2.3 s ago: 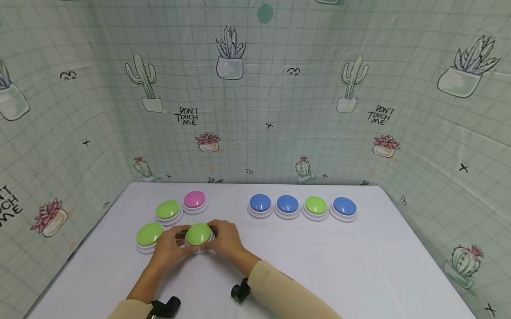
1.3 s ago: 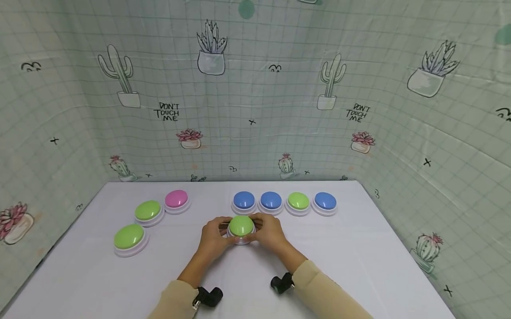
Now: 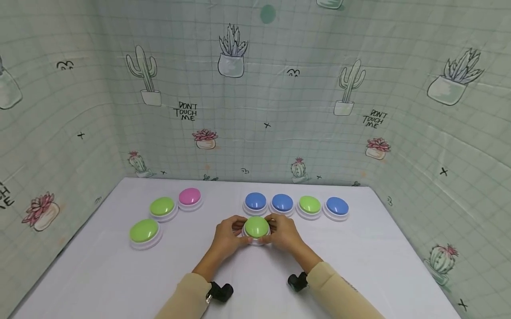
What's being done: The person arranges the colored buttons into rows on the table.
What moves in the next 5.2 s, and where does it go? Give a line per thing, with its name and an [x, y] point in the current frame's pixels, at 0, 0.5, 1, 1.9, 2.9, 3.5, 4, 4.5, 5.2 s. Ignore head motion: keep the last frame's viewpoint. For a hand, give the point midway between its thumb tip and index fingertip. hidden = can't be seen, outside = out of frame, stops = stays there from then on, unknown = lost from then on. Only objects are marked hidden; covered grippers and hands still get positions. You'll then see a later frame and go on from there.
green button with white base: [144, 232] [144, 232] [144, 232] [146, 232] [177, 240] [195, 235] [222, 223] [250, 219] [281, 220]
left hand: [252, 228] [250, 227] [211, 221] [148, 231] [177, 240] [192, 235] [219, 223] [247, 219] [276, 219]
right hand: [263, 229] [262, 229] [241, 220] [178, 232] [187, 236] [205, 233] [231, 222] [257, 218] [285, 219]

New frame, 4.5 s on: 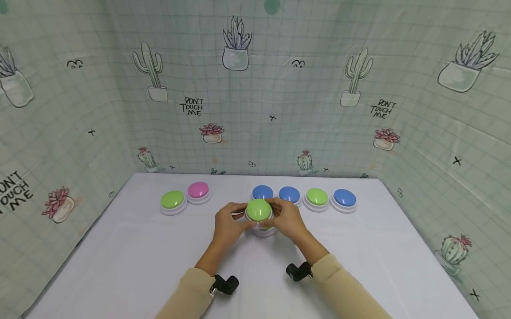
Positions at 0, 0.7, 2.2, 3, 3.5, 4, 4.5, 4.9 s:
green button with white base: [258, 211] [288, 211] [295, 219] [292, 218] stops
green button with white base: [172, 200] [172, 200] [172, 200] [172, 200] [172, 200] [172, 200] [173, 201] [183, 213]
left hand: [254, 212] [284, 211] [291, 220] [291, 219] [268, 203] [192, 192] [179, 199] [186, 211]
right hand: [264, 210] [292, 211] [298, 222] [297, 219] [276, 209] [224, 227] [216, 230] [216, 225]

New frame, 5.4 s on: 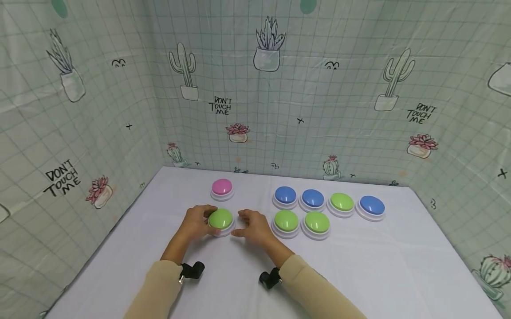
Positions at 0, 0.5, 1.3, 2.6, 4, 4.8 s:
green button with white base: [220, 220] [230, 227] [245, 229] [313, 217] [352, 228] [352, 229]
left hand: [222, 218] [230, 226] [242, 228] [304, 220] [343, 238] [347, 242]
right hand: [237, 221] [238, 226] [252, 229] [317, 219] [355, 230] [355, 231]

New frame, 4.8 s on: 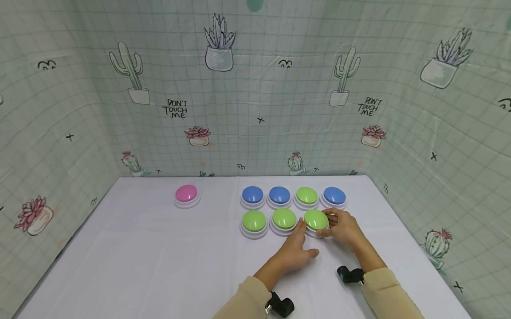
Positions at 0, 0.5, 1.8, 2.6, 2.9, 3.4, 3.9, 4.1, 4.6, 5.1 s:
pink button with white base: [186, 194] [186, 194] [186, 194] [187, 195] [189, 201] [191, 212] [195, 220] [194, 222] [197, 224] [210, 217]
left hand: [313, 234] [312, 234] [199, 196] [190, 194] [192, 199] [191, 211] [192, 220] [192, 222] [193, 225] [207, 217]
right hand: [320, 222] [320, 222] [213, 215] [197, 220] [202, 217] [205, 213] [204, 218] [203, 221] [205, 223] [218, 216]

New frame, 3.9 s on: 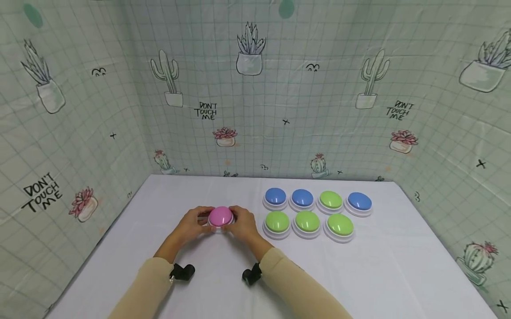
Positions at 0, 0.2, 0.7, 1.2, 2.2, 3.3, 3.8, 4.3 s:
pink button with white base: [220, 217] [220, 219] [223, 221] [236, 215] [298, 208] [367, 217] [375, 225] [374, 227]
left hand: [218, 218] [217, 219] [219, 222] [233, 215] [291, 208] [360, 224] [373, 237] [374, 242]
right hand: [229, 216] [228, 219] [230, 220] [243, 215] [304, 209] [370, 217] [378, 225] [377, 227]

